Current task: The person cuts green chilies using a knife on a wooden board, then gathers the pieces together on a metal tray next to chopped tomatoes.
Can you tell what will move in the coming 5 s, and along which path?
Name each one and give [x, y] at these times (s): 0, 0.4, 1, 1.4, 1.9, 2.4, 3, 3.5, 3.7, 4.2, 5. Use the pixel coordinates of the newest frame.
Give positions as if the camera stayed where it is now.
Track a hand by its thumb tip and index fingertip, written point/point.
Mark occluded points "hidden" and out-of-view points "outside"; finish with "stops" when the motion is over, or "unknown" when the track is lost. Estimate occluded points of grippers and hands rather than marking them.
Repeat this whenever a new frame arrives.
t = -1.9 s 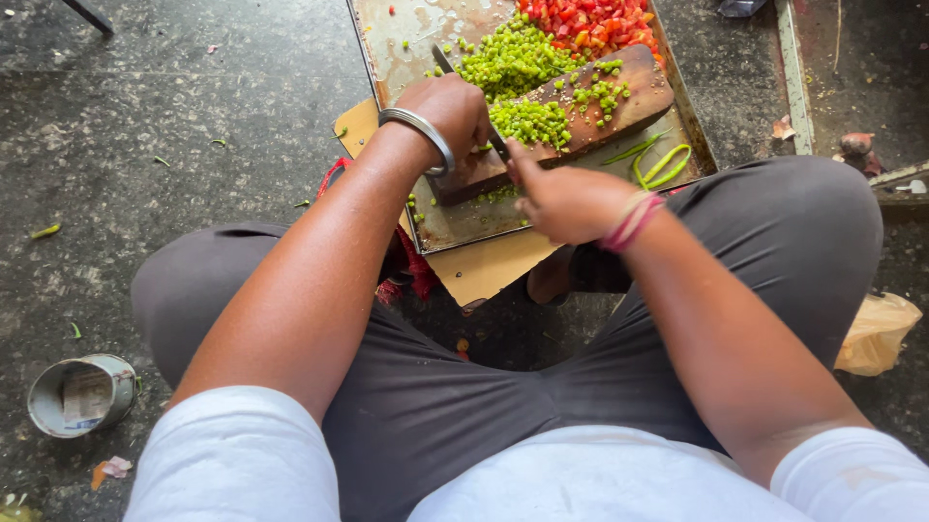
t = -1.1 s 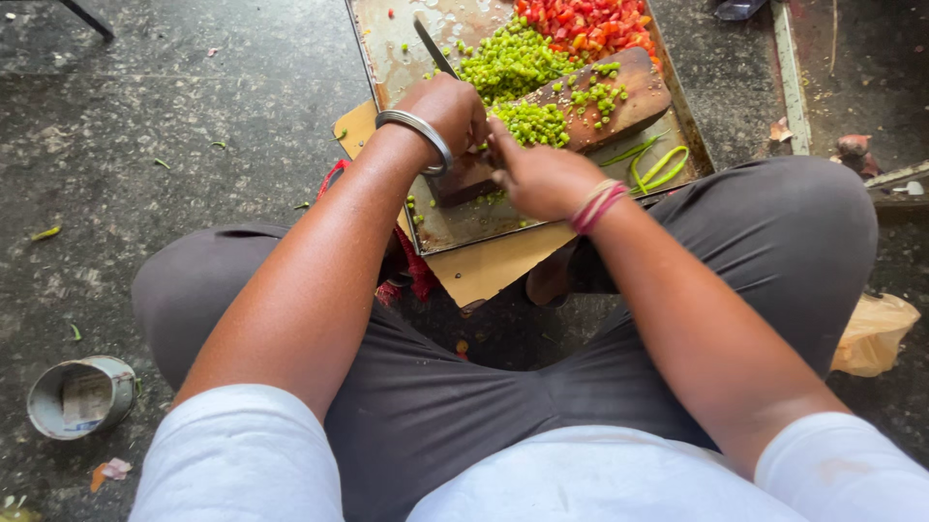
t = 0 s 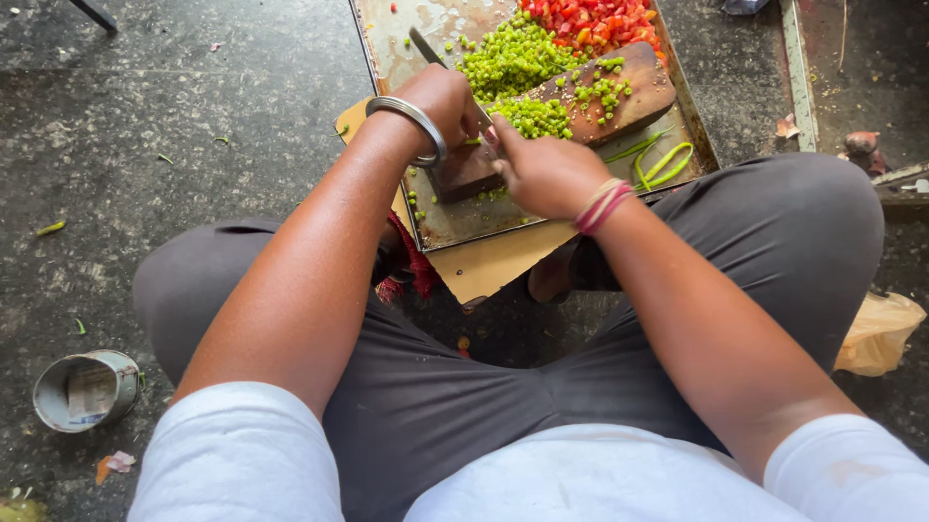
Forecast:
kitchen knife with red handle: [475, 110] [468, 112] [496, 134] [469, 105] [464, 101] [480, 119] [478, 116] [468, 104] [473, 107] [469, 99] [476, 124]
right hand: [504, 168]/[503, 122] [494, 200]/[493, 126] [521, 187]/[519, 145] [494, 195]/[503, 129] [495, 196]/[497, 124] [515, 204]/[513, 138] [502, 195]/[501, 125] [499, 196]/[501, 129] [500, 172]/[497, 112] [494, 178]/[492, 110] [503, 198]/[501, 131]

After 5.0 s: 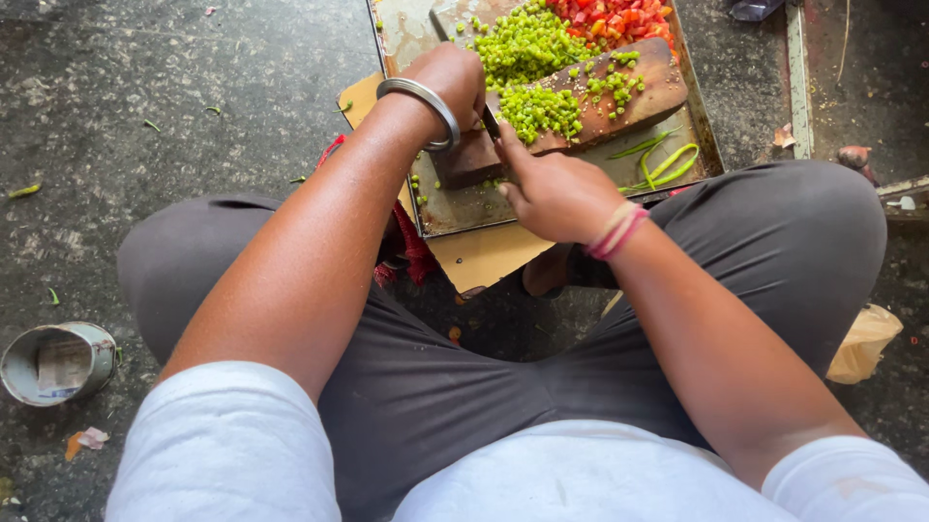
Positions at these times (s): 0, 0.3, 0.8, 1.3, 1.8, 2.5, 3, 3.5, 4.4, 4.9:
kitchen knife with red handle: [486, 113] [482, 105] [473, 94] [471, 89] [468, 89] [482, 105] [478, 104] [466, 85] [488, 119] [463, 83]
right hand: [509, 191]/[511, 122] [504, 166]/[499, 102] [498, 162]/[490, 96] [494, 171]/[490, 96] [488, 171]/[484, 98] [509, 166]/[499, 108] [508, 177]/[498, 114] [504, 179]/[495, 104] [519, 195]/[512, 127] [514, 176]/[488, 102]

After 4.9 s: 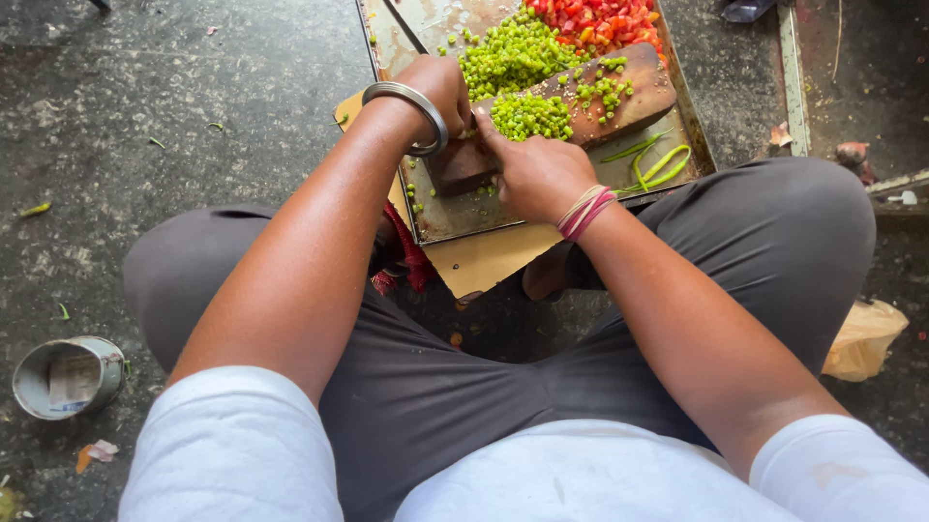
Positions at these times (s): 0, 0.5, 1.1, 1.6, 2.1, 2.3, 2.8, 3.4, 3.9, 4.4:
kitchen knife with red handle: [453, 90] [476, 122] [464, 102] [459, 107] [471, 122] [464, 112] [456, 101] [470, 125] [448, 100] [514, 48]
left hand: [454, 126]/[462, 118] [457, 117]/[453, 109] [452, 123]/[447, 109] [449, 123]/[444, 111] [451, 127]/[442, 108] [451, 126]/[442, 111] [454, 122]/[446, 112] [454, 137]/[447, 120] [453, 128]/[442, 119] [371, 129]/[365, 116]
right hand: [505, 179]/[478, 108] [495, 194]/[490, 147] [494, 175]/[482, 115] [486, 198]/[483, 124] [492, 189]/[488, 131] [481, 184]/[480, 127] [480, 184]/[480, 117] [494, 189]/[494, 150] [474, 178]/[461, 105] [591, 75]/[575, 55]

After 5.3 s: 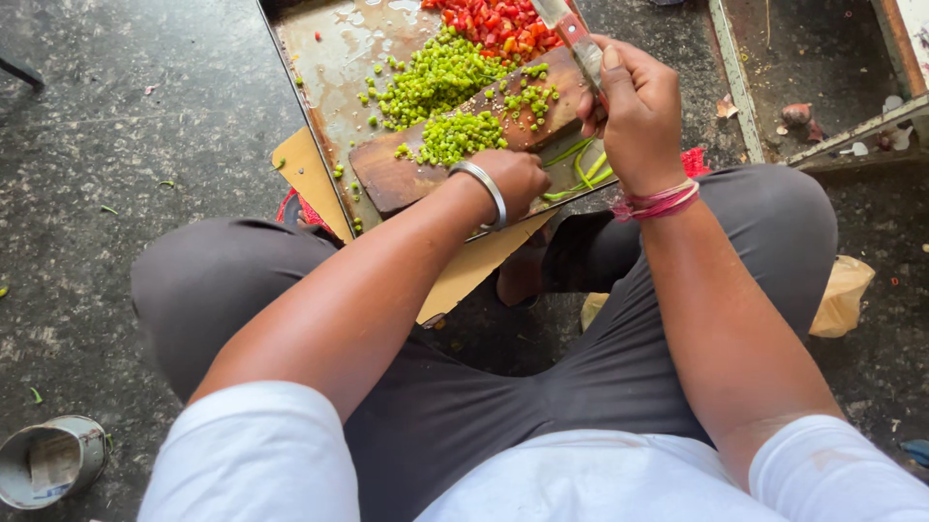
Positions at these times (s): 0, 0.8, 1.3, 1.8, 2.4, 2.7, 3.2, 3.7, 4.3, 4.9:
kitchen knife with red handle: [557, 15] [489, 37] [411, 146] [441, 138] [434, 134] [427, 140] [417, 145] [418, 149] [417, 144] [420, 152]
small bunch of long green chilies: [557, 194] [474, 194] [413, 194] [409, 179] [405, 161] hidden hidden hidden hidden hidden
left hand: [520, 202]/[530, 195] [417, 148]/[417, 142] [391, 218]/[401, 209] [404, 182]/[417, 170] [395, 164]/[408, 150] [403, 172]/[414, 163] [401, 171]/[407, 168] [408, 175]/[413, 170] stops
right hand: [606, 50]/[574, 41] [543, 97]/[530, 56] [482, 224]/[484, 186] [487, 191]/[499, 177] [477, 196]/[490, 170] [471, 184]/[485, 178] [460, 213]/[480, 190] [446, 201]/[468, 200] [441, 193]/[456, 206] [441, 200]/[459, 214]

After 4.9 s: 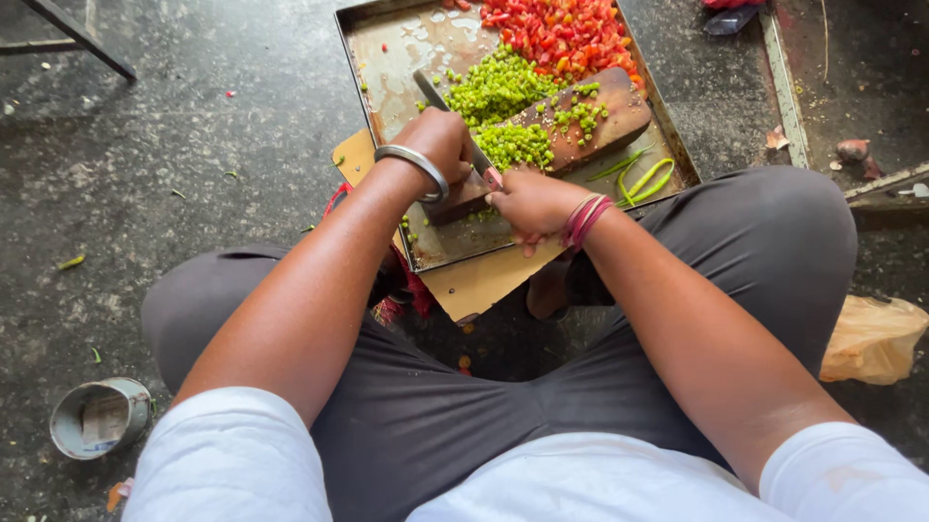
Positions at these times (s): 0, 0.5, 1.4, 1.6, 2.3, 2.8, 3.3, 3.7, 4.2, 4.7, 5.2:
kitchen knife with red handle: [473, 151] [463, 148] [460, 151] [470, 149] [454, 150] [463, 154] [453, 152] [464, 153] [456, 149] [469, 148] [460, 153]
right hand: [489, 197]/[505, 213] [496, 201]/[508, 189] [493, 202]/[507, 187] [494, 197]/[499, 202] [503, 217]/[505, 195] [490, 205]/[496, 199] [498, 210]/[505, 191] [500, 200]/[508, 205] [497, 198]/[506, 188] [497, 196]/[499, 202] [491, 193]/[504, 186]

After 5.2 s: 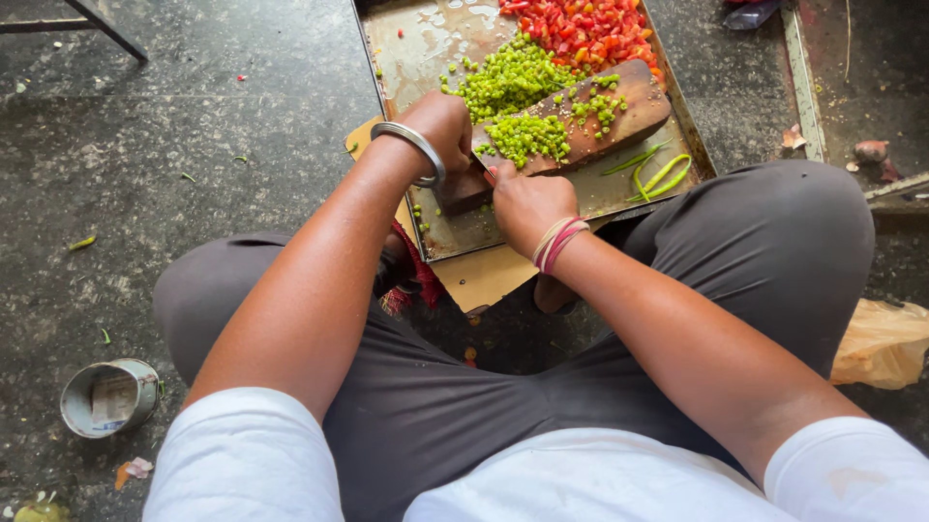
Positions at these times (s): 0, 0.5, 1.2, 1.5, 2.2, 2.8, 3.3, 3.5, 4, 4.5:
right hand: [500, 184]/[513, 178] [499, 192]/[510, 205] [499, 188]/[505, 197] [494, 193]/[503, 203] [497, 187]/[510, 201] [509, 198]/[518, 174] [500, 176]/[519, 201] [501, 176]/[519, 201] [510, 191]/[523, 203] [513, 192]/[520, 180]

